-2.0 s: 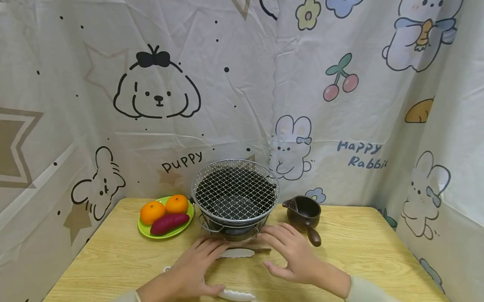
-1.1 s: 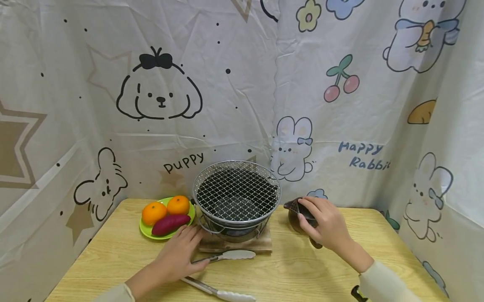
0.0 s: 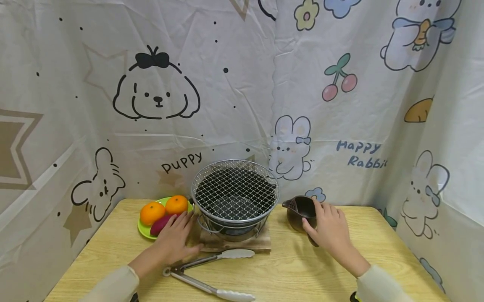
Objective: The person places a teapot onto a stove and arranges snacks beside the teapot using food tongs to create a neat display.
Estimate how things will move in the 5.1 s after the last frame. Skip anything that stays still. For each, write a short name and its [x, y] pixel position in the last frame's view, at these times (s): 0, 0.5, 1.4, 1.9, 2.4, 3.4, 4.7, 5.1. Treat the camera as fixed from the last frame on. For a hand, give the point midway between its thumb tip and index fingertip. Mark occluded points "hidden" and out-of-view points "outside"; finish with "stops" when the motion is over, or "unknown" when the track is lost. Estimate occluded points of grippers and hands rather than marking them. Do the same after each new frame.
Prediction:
dark brown side-handled teapot: [302, 213] [302, 213] [303, 213] [303, 213] [303, 212] [303, 211] [299, 206] [300, 192]
right hand: [307, 207] [306, 216] [308, 224] [311, 224] [313, 225] [317, 224] [317, 215] [320, 203]

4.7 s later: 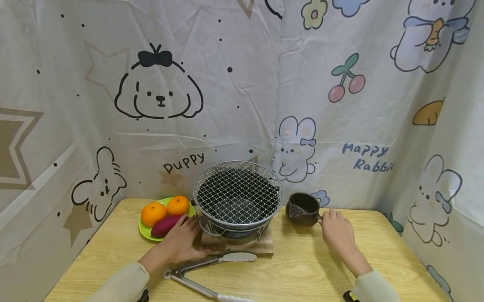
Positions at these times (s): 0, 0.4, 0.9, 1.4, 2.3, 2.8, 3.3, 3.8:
dark brown side-handled teapot: [303, 211] [305, 196] [305, 182] [304, 177] [289, 172] [277, 165] [269, 157] [261, 147]
right hand: [321, 219] [324, 206] [325, 193] [325, 189] [311, 179] [301, 171] [293, 162] [286, 152]

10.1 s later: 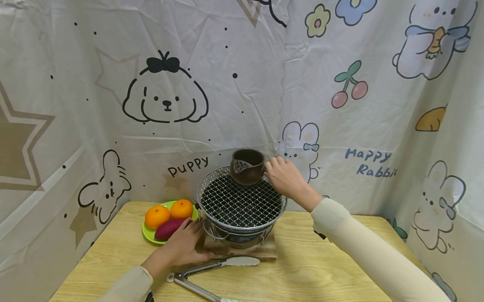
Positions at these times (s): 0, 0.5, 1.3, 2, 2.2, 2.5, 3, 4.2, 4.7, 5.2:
right hand: [268, 171] [268, 171] [267, 171] [266, 168] [267, 167] [267, 169] [270, 173] [273, 192] [271, 203] [267, 218]

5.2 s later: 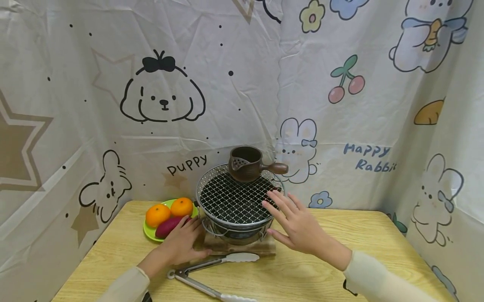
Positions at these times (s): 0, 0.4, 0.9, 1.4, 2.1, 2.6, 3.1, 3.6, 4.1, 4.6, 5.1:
left hand: [209, 234] [210, 233] [210, 240] [212, 246] [219, 251] [222, 255] [224, 262] [221, 268] stops
right hand: [265, 214] [264, 225] [270, 236] [276, 239] [272, 239] [268, 236] stops

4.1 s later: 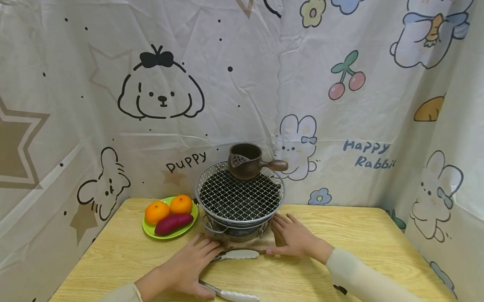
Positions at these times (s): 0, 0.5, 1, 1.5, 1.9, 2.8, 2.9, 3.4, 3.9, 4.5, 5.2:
metal tongs with white tips: [216, 273] [216, 273] [217, 271] [216, 272] [216, 272] [217, 274] [217, 274] [217, 274] [223, 272] [229, 262] [220, 235]
left hand: [221, 265] [221, 267] [224, 267] [224, 267] [224, 268] [224, 270] [224, 270] [225, 271] [230, 266] [235, 258] [226, 233]

